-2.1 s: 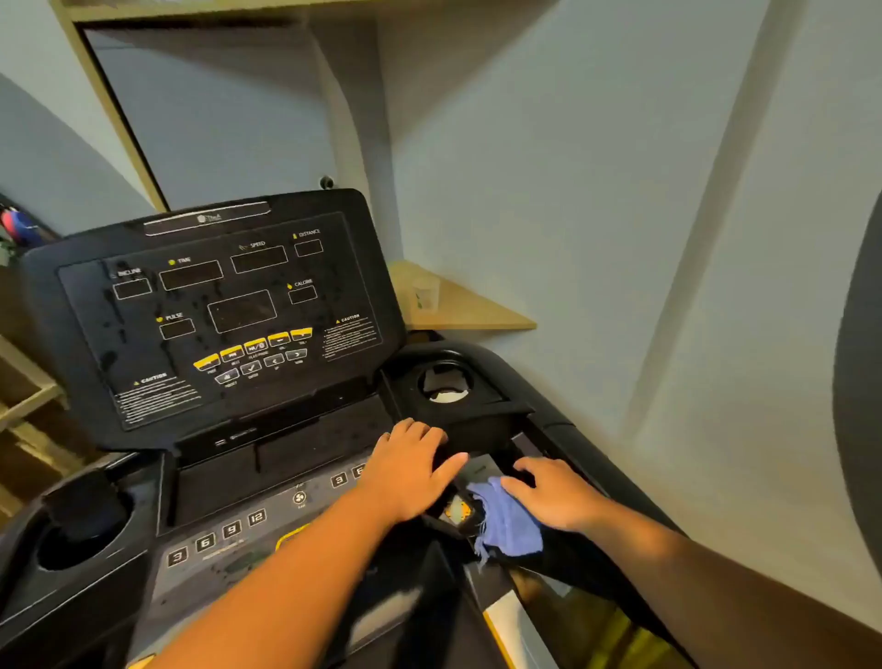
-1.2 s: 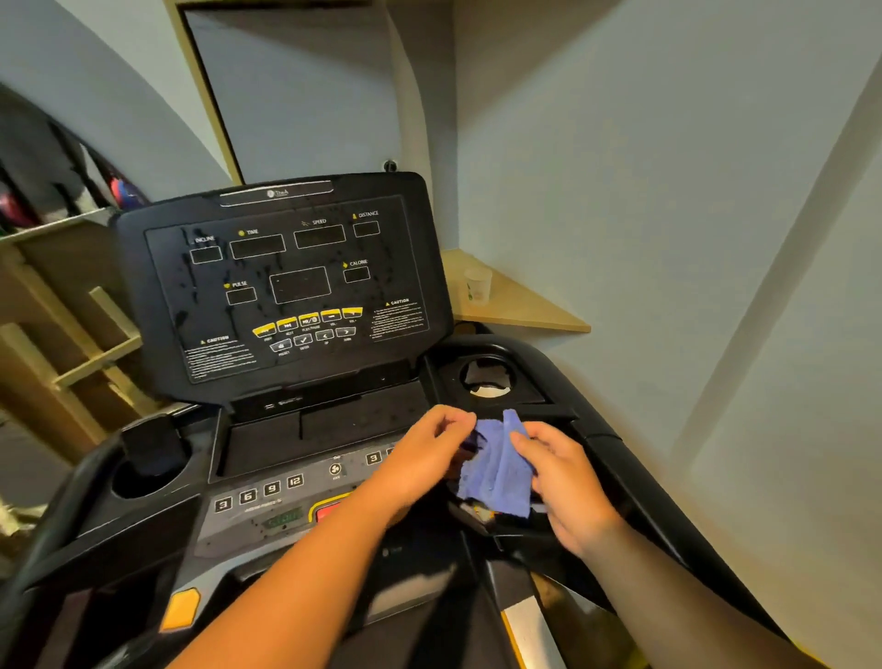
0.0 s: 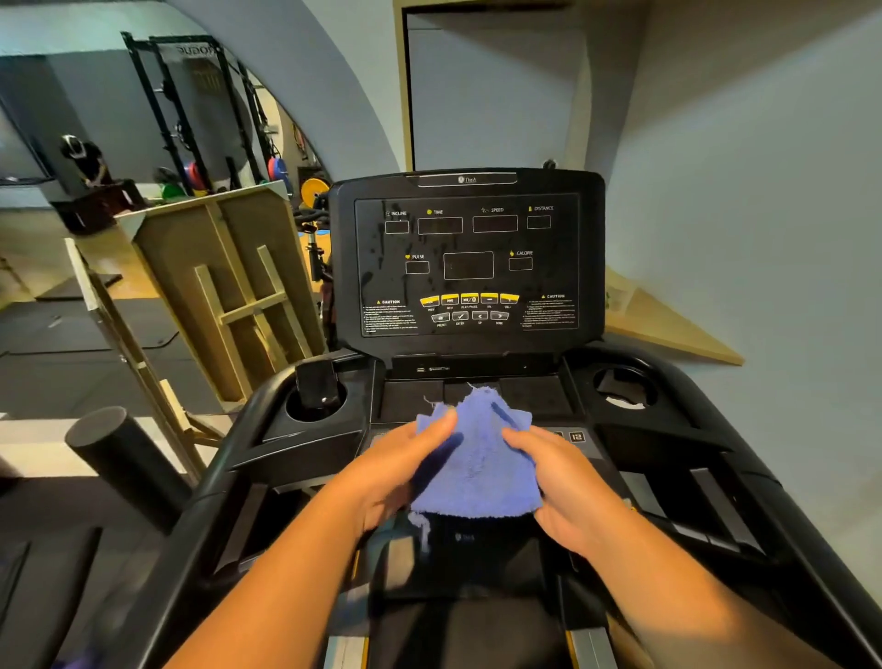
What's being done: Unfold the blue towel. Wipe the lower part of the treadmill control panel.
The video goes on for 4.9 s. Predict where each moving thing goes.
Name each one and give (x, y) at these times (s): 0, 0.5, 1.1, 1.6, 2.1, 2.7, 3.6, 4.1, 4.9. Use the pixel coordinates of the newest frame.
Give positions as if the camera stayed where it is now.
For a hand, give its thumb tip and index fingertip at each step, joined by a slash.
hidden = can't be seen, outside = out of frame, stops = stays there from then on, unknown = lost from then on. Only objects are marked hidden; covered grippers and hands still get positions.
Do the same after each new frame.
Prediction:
blue towel: (477, 459) (566, 360) (561, 451) (549, 443) (475, 456) (461, 458) (393, 465) (385, 461) (379, 502)
left hand: (462, 417)/(470, 435) (528, 329)/(532, 288) (407, 408)/(405, 396) (316, 495)/(316, 516) (314, 490)/(321, 499) (315, 490)/(322, 519) stops
right hand: (502, 435)/(485, 425) (609, 316)/(530, 332) (578, 439)/(559, 429) (508, 460)/(543, 425) (484, 500)/(475, 440) (459, 509)/(454, 452) (390, 520)/(382, 456) (369, 503)/(371, 445) (385, 554)/(366, 493)

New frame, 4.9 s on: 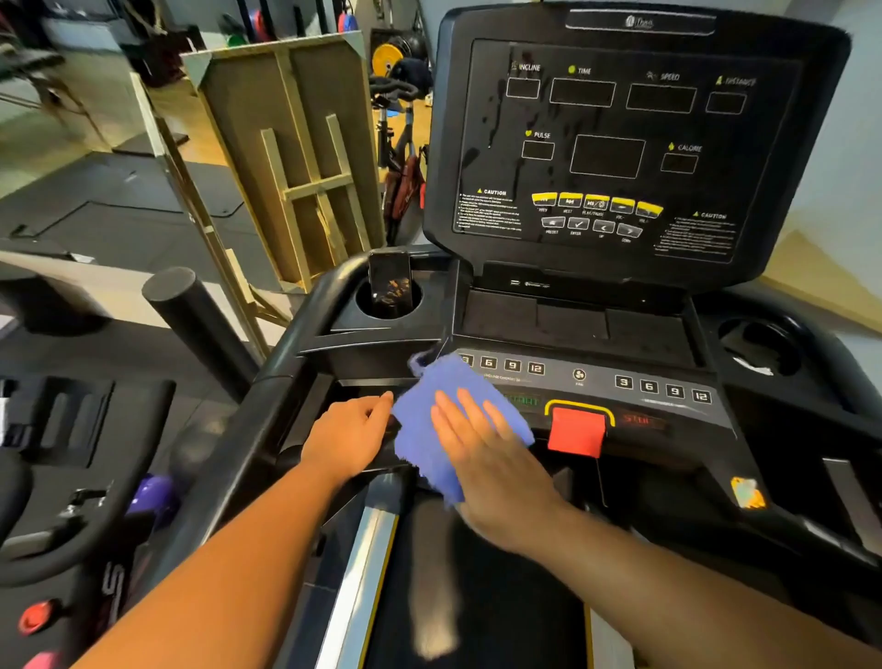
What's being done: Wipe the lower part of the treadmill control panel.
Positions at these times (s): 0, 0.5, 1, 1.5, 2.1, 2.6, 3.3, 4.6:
blue towel: (456, 421) (450, 397) (463, 374) (491, 363) (587, 384) (615, 398) (672, 417) (534, 367)
right hand: (457, 475)/(442, 409) (422, 453)/(441, 385) (444, 420)/(453, 361) (483, 404)/(500, 347) (571, 441)/(595, 384) (603, 455)/(622, 394) (625, 434)/(659, 403) (487, 396)/(522, 356)

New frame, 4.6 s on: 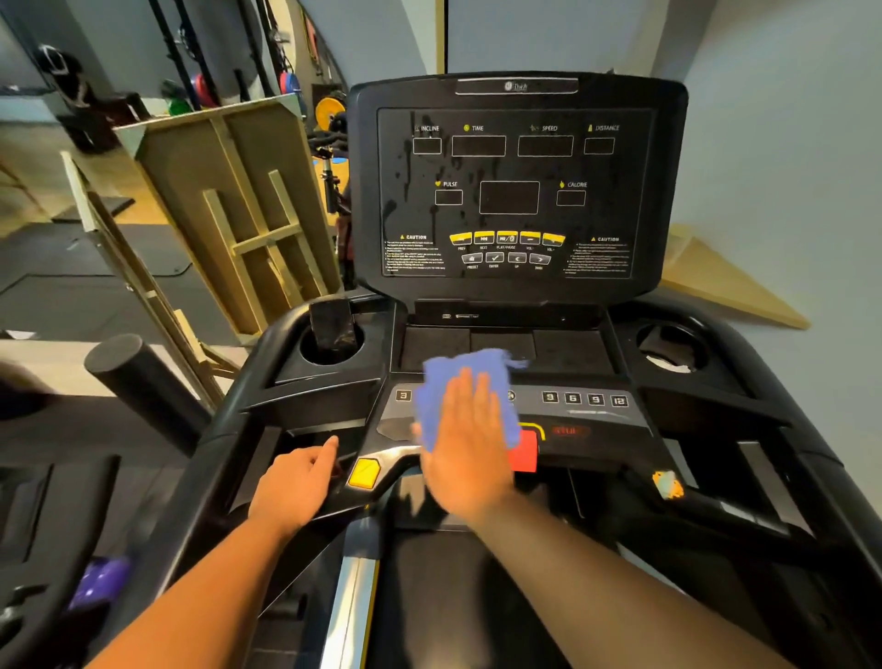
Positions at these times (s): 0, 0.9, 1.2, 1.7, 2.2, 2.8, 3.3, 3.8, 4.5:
blue towel: (467, 395) (396, 414) (428, 402) (454, 399) (513, 400) (601, 406) (546, 416) (614, 415) (650, 484)
right hand: (425, 428)/(456, 385) (364, 465)/(385, 399) (438, 453)/(423, 398) (451, 445)/(456, 386) (484, 431)/(505, 379) (560, 419)/(602, 391) (551, 463)/(540, 411) (591, 463)/(611, 406) (625, 546)/(660, 484)

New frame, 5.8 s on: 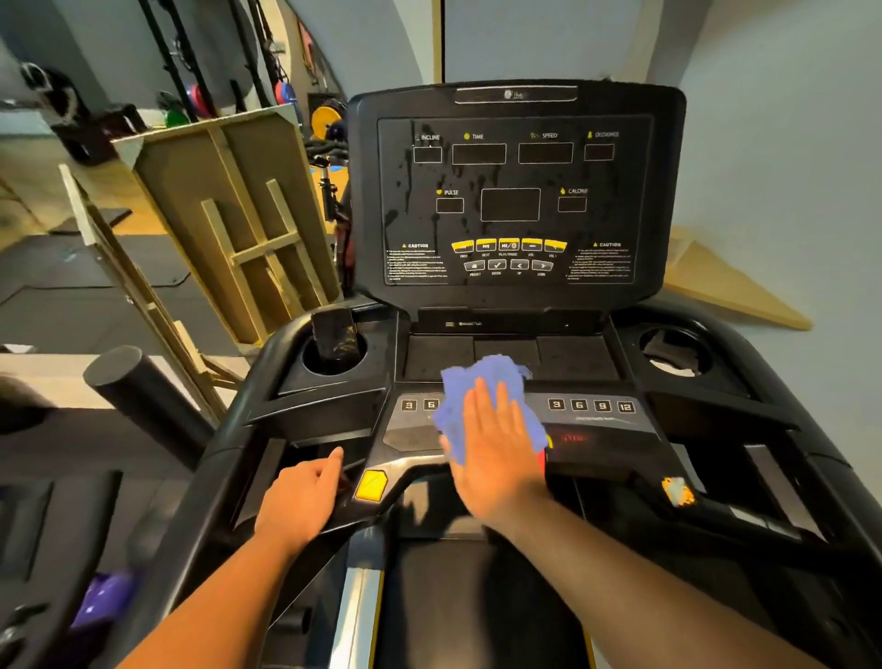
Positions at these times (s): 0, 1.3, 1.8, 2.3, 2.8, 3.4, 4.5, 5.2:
blue towel: (488, 407) (442, 464) (469, 445) (517, 408) (579, 415) (574, 431) (534, 402) (536, 414)
right hand: (454, 440)/(475, 384) (445, 509)/(434, 461) (470, 488)/(456, 445) (475, 435)/(498, 415) (579, 455)/(578, 415) (559, 476)/(561, 429) (511, 433)/(516, 392) (518, 455)/(520, 395)

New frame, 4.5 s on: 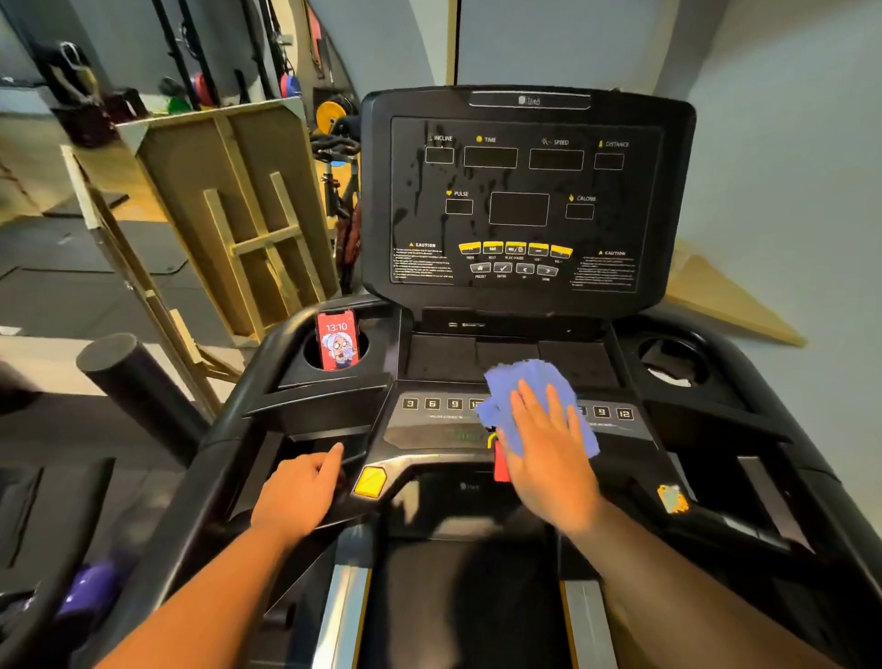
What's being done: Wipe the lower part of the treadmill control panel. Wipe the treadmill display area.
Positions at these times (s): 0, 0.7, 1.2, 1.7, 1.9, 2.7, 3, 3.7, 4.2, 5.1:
blue towel: (535, 406) (537, 418) (549, 442) (644, 378) (674, 295) (489, 175) (421, 247) (427, 185) (440, 224) (479, 239)
left hand: (335, 443)/(335, 487) (336, 444)/(335, 490) (375, 383)/(379, 411) (416, 337)/(416, 352) (411, 337)/(410, 356) (412, 328)/(405, 348) (404, 326)/(404, 347) (401, 322)/(401, 347) (402, 322)/(407, 346) (391, 333)/(391, 359)
right hand: (511, 436)/(517, 395) (518, 457)/(522, 398) (530, 483)/(525, 434) (667, 357)/(651, 358) (702, 260)/(685, 273) (473, 221)/(469, 167) (432, 291)/(401, 244) (431, 229)/(411, 183) (460, 263)/(427, 219) (487, 289)/(463, 231)

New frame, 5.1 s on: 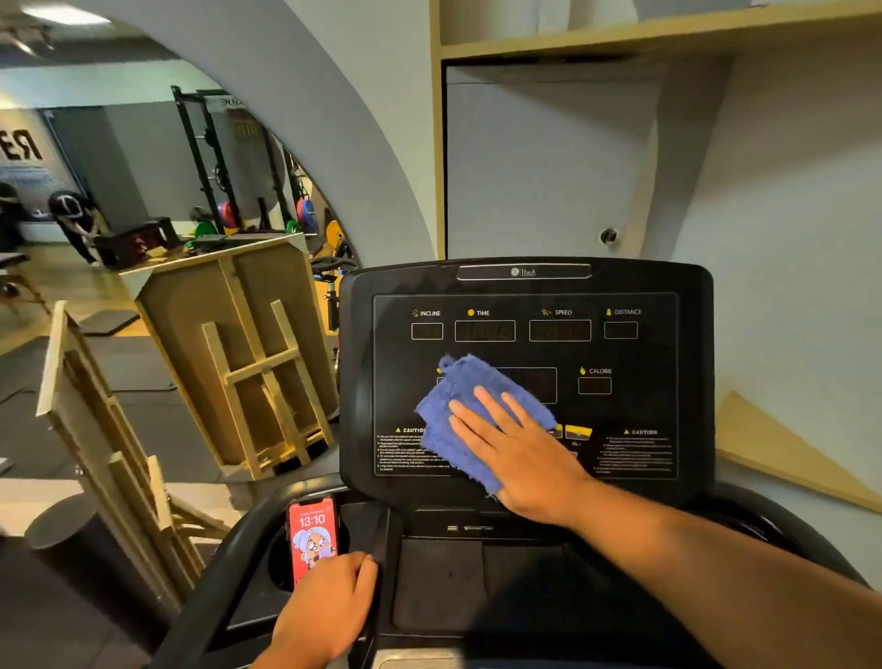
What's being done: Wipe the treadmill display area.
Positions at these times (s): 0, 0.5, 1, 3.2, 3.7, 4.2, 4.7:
blue towel: (478, 418) hidden hidden (412, 433) (388, 459) (466, 293) (495, 471)

